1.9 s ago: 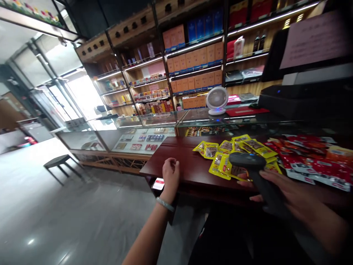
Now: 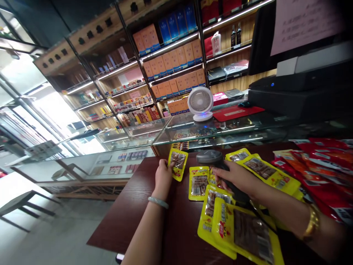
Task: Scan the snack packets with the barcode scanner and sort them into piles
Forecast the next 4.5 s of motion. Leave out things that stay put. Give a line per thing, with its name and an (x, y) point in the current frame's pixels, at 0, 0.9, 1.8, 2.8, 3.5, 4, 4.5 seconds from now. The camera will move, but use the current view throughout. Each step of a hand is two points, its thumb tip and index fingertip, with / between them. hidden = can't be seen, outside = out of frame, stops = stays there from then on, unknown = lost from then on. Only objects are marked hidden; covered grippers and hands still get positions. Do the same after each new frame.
handheld barcode scanner: (212, 159) (211, 160) (205, 174) (215, 158) (216, 154) (217, 154) (215, 161)
yellow snack packet: (178, 163) (169, 174) (169, 174) (169, 174) (169, 174) hidden hidden
yellow snack packet: (199, 183) (194, 180) (177, 167) (162, 169) (162, 169) (162, 169) hidden
yellow snack packet: (214, 179) (214, 179) hidden (219, 178) (193, 161) (183, 162) (165, 166)
left hand: (172, 164)/(168, 165) (186, 168)/(184, 171) (167, 161)/(166, 164) (212, 182)/(206, 177) (187, 167)/(182, 167) (175, 165)/(171, 164) (189, 170)/(185, 172)
right hand: (210, 169)/(217, 174) (211, 171)/(217, 175) (207, 187)/(212, 188) (215, 168)/(219, 171) (217, 165)/(223, 168) (217, 165)/(225, 169) (217, 172)/(224, 174)

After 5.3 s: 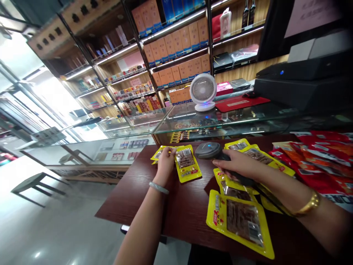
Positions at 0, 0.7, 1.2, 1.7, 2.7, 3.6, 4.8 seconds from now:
handheld barcode scanner: (210, 152) (211, 152) (221, 151) (237, 178) (283, 254) (296, 255) hidden
yellow snack packet: (187, 163) (176, 158) (179, 157) stops
yellow snack packet: (240, 221) (240, 221) (240, 221) (248, 218) (175, 177) (174, 188) (174, 188)
yellow snack packet: (236, 191) (236, 191) (236, 191) (236, 191) (236, 191) (244, 198) (179, 173)
left hand: (175, 150)/(173, 154) (163, 149)/(162, 151) (175, 149)/(173, 147) (236, 221)/(224, 196) (173, 179)/(163, 179) (228, 185)/(212, 172) (174, 169)/(161, 162)
right hand: (212, 162)/(218, 164) (212, 163)/(218, 164) (224, 168)/(230, 169) unknown

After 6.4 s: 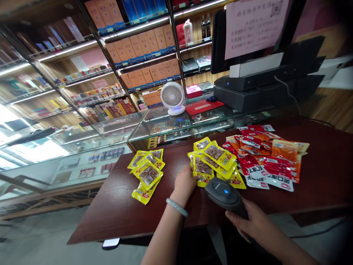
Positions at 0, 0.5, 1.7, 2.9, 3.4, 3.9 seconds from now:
handheld barcode scanner: (224, 195) (216, 188) (220, 189) (211, 184) (211, 189) (213, 186)
yellow snack packet: (202, 169) (187, 181) (147, 175) stops
yellow snack packet: hidden (198, 162) (198, 162) (184, 177) (157, 184) (130, 191)
left hand: (198, 178)/(192, 172) (179, 187)/(175, 186) (181, 172)/(173, 167) (184, 183)/(177, 179) unknown
right hand: (223, 209)/(227, 212) (216, 203)/(219, 206) (219, 203)/(220, 202) (210, 198)/(214, 201) (208, 203)/(212, 205) (213, 200)/(212, 198)

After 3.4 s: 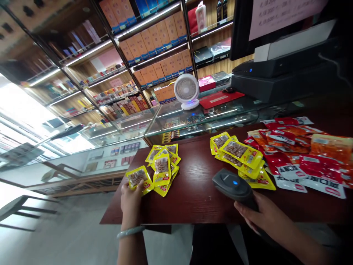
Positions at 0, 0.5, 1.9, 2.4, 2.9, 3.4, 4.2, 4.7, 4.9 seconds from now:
handheld barcode scanner: (233, 186) (236, 184) (221, 169) (214, 172) (256, 171) (246, 164) (234, 166) (247, 158) (245, 154)
yellow snack packet: (175, 178) (149, 183) stops
yellow snack packet: (240, 152) (240, 152) (189, 160) (176, 165) (199, 163) (199, 163) (199, 163) hidden hidden
yellow snack packet: (242, 164) (242, 164) (242, 164) (242, 164) (239, 154) (223, 155) (167, 159) (176, 163) (176, 163)
right hand: (232, 202)/(235, 203) (237, 199)/(235, 196) (219, 183)/(221, 181) (214, 185)/(214, 180) (256, 186)/(259, 188) (245, 177)/(245, 179) (234, 179)/(238, 182) (247, 169)/(248, 171) (244, 163)/(246, 167)

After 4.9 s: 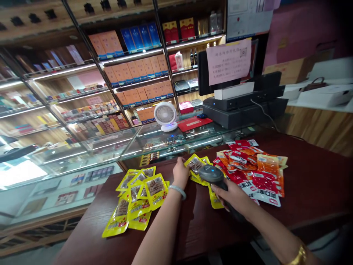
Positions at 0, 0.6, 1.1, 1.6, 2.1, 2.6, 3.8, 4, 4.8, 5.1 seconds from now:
handheld barcode scanner: (212, 175) (192, 171) (179, 177) (212, 170) (216, 172) (192, 174) (216, 170) (211, 169) (174, 183) (202, 183)
yellow snack packet: (195, 165) (177, 170) (156, 176) (161, 172) (161, 172) hidden hidden hidden hidden hidden
yellow snack packet: (197, 177) (184, 183) (172, 191) stops
yellow snack packet: hidden (200, 167) (200, 167) (199, 166) (193, 165) (178, 169) (157, 174) (157, 174) hidden hidden
yellow snack packet: hidden hidden (200, 182) (200, 182) (200, 182) (200, 182) (197, 169) (193, 171) (153, 183) (156, 186)
left hand: (189, 165)/(185, 162) (172, 171)/(169, 166) (152, 170)/(148, 165) (198, 170)/(192, 160) (189, 169)/(184, 163) (175, 175)/(169, 169) (192, 173)/(186, 169) (188, 175)/(182, 172) (155, 188)/(146, 179) (192, 186)/(187, 175)
right hand: (210, 185)/(214, 188) (191, 178)/(196, 183) (178, 185)/(182, 187) (211, 177)/(215, 183) (215, 179)/(219, 186) (191, 184)/(195, 187) (213, 178)/(218, 184) (210, 177)/(214, 184) (171, 194)/(176, 196) (202, 195)/(205, 196)

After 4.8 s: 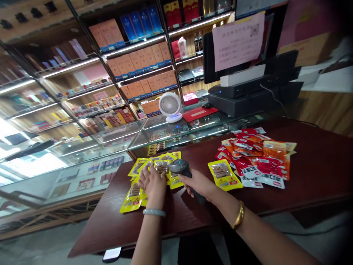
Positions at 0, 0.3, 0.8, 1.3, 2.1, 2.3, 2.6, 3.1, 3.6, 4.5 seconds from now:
handheld barcode scanner: (180, 168) (207, 167) (246, 168) (242, 171) (197, 173) (196, 171) (202, 170) (234, 165) (258, 163) (230, 153)
yellow snack packet: (224, 174) (224, 174) (232, 170) (225, 170) (167, 168) stops
small orange snack packet: hidden hidden hidden hidden hidden hidden hidden (232, 142) (231, 144) (208, 154)
left hand: (163, 173)/(154, 165) (197, 172)/(193, 162) (223, 174)/(209, 164) (213, 172)/(208, 159) (167, 170)/(163, 158) (185, 178)/(184, 171) (178, 177)/(180, 169) (219, 163)/(220, 163) (230, 151)/(228, 155) (204, 157)/(201, 161)
right hand: (178, 177)/(183, 179) (207, 178)/(210, 179) (244, 179)/(248, 184) (242, 182)/(246, 188) (198, 185)/(202, 186) (196, 183)/(198, 183) (202, 182)/(205, 183) (235, 176)/(237, 178) (257, 171)/(258, 178) (228, 161)/(232, 168)

